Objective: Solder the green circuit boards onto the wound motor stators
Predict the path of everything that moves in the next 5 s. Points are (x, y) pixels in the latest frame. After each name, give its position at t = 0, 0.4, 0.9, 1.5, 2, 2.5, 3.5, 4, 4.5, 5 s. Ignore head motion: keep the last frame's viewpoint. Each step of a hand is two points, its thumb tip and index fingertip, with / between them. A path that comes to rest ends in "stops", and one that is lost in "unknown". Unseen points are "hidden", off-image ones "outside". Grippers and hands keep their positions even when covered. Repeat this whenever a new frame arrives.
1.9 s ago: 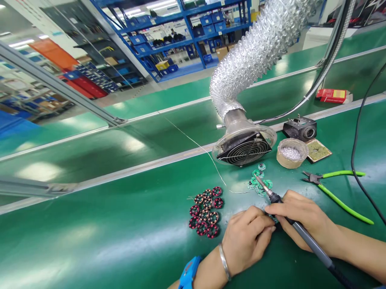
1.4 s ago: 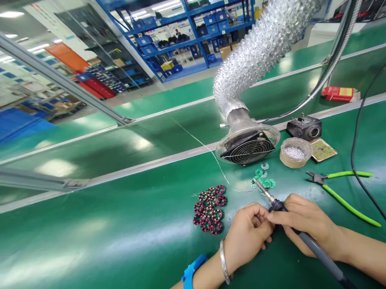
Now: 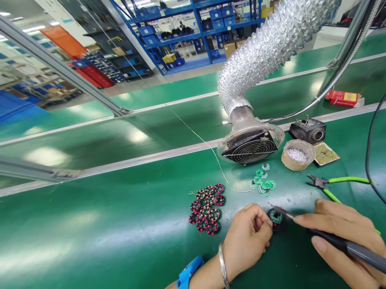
soldering iron: (335, 241) (334, 249) (333, 248) (340, 227) (307, 231) (305, 239) (317, 235) (332, 247) (332, 247) (330, 236)
left hand: (270, 224)/(267, 229) (268, 223)/(267, 229) (267, 224)/(268, 230) (274, 236)/(269, 216) (271, 229)/(269, 221) (272, 225)/(270, 229) (266, 229)/(269, 234) stops
right hand: (315, 236)/(297, 222) (319, 244)/(305, 246) (317, 243)/(304, 244) (314, 220)/(306, 204) (285, 219)/(274, 215) (288, 224)/(272, 225) (297, 227)/(280, 215) (315, 244)/(300, 242) (314, 243)/(301, 245) (309, 229)/(291, 218)

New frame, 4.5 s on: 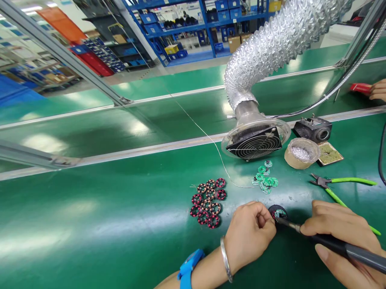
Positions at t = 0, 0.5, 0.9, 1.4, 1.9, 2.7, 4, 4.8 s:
soldering iron: (336, 245) (335, 234) (305, 226) (306, 224) (304, 223) (302, 212) hidden (307, 221)
wound stator with green board: (279, 215) (280, 217) (288, 221) (287, 224) (279, 224) (279, 257) (261, 230) (261, 230)
wound motor stator: hidden hidden hidden hidden hidden hidden (224, 201) (278, 218)
black round holder disc: (278, 215) (278, 215) (276, 213) (276, 214) (277, 214) (259, 222) (279, 220) (279, 220)
left hand: (266, 225)/(271, 230) (266, 225)/(270, 229) (270, 221)/(272, 222) (272, 222)/(275, 219) (272, 222)/(280, 222) (280, 236)/(271, 228) (230, 211)/(230, 193) (283, 224)/(274, 214)
right hand: (317, 240)/(305, 242) (312, 227)/(296, 214) (289, 221)/(279, 215) (287, 223)/(280, 216) (284, 221)/(275, 215) (290, 210)/(281, 205) unknown

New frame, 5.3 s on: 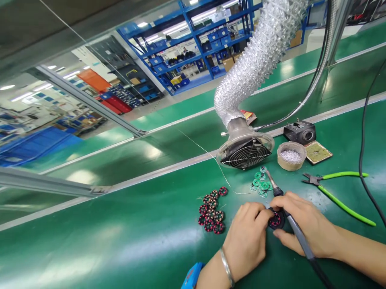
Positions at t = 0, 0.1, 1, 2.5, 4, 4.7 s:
soldering iron: (293, 223) (290, 225) (293, 218) (292, 218) (302, 217) (302, 215)
green ring circuit board: hidden hidden hidden hidden (270, 197) (279, 209)
left hand: (262, 224)/(273, 218) (265, 225)/(278, 220) (259, 222)/(264, 227) (261, 216)/(269, 220) (274, 204)/(268, 191) (262, 220)/(267, 212)
right hand: (282, 225)/(272, 212) (279, 225)/(271, 211) (284, 222)/(272, 212) (288, 222)/(272, 211) (279, 209)/(277, 202) (285, 213)/(276, 206)

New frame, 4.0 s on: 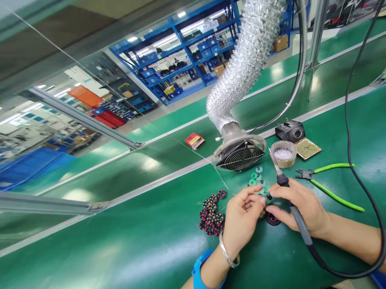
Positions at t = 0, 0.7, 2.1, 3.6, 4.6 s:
soldering iron: (294, 209) (295, 208) (287, 226) (301, 242) (287, 216)
green ring circuit board: (264, 194) (274, 204) hidden (272, 214) (271, 215)
black round holder disc: (273, 217) (273, 217) (267, 210) stops
left hand: (268, 200)/(263, 189) (260, 217)/(264, 209) (263, 216)/(266, 222) (263, 219)/(266, 222) (266, 225)/(271, 224)
right hand: (274, 204)/(270, 197) (280, 208)/(270, 201) (277, 221)/(263, 220) (294, 235)/(282, 237) (274, 211)/(262, 211)

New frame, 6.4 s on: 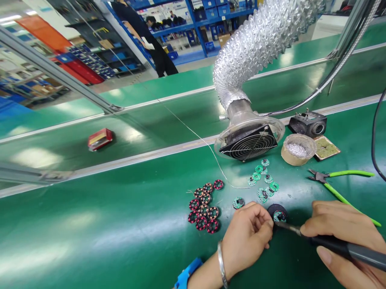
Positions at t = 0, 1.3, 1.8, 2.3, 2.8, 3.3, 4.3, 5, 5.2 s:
soldering iron: (334, 245) (291, 217) (280, 212) (301, 233) (304, 234) (305, 236) (317, 232) (339, 239) (338, 239)
right hand: (321, 238)/(306, 244) (278, 210)/(268, 200) (271, 214)/(260, 198) (283, 233)/(272, 222) (291, 226)/(275, 224) (292, 225)/(276, 224) (297, 222)/(282, 215) (323, 231)/(312, 242) (322, 232)/(311, 242)

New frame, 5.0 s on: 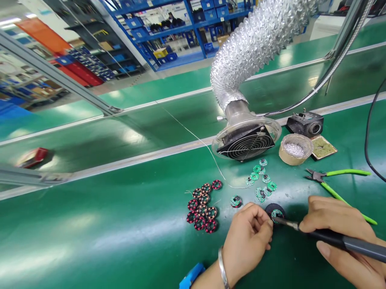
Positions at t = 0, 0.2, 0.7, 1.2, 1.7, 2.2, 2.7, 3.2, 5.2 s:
soldering iron: (333, 238) (332, 237) (332, 237) (339, 189) (305, 233) (310, 228) (309, 229) (311, 224) (303, 223)
wound motor stator: (277, 217) (277, 217) (277, 217) (276, 217) (276, 216) (277, 218) (278, 218) (277, 218) (237, 206)
green ring circuit board: (277, 215) (277, 215) (278, 215) (277, 215) (277, 215) (283, 215) (282, 216) (283, 215) (238, 204)
left hand: (272, 224)/(269, 229) (271, 223)/(269, 229) (270, 222)/(269, 228) (271, 223)/(269, 228) (272, 222)/(270, 228) (265, 230)/(278, 230) (269, 223)/(275, 223) (270, 224)/(274, 219) (237, 211)/(237, 204)
right hand: (317, 230)/(307, 240) (316, 231)/(306, 241) (322, 239)/(310, 240) (319, 175)/(314, 163) (286, 221)/(277, 219) (292, 220)/(283, 218) (292, 219)/(283, 217) (292, 220)/(283, 213) (290, 216)/(278, 215)

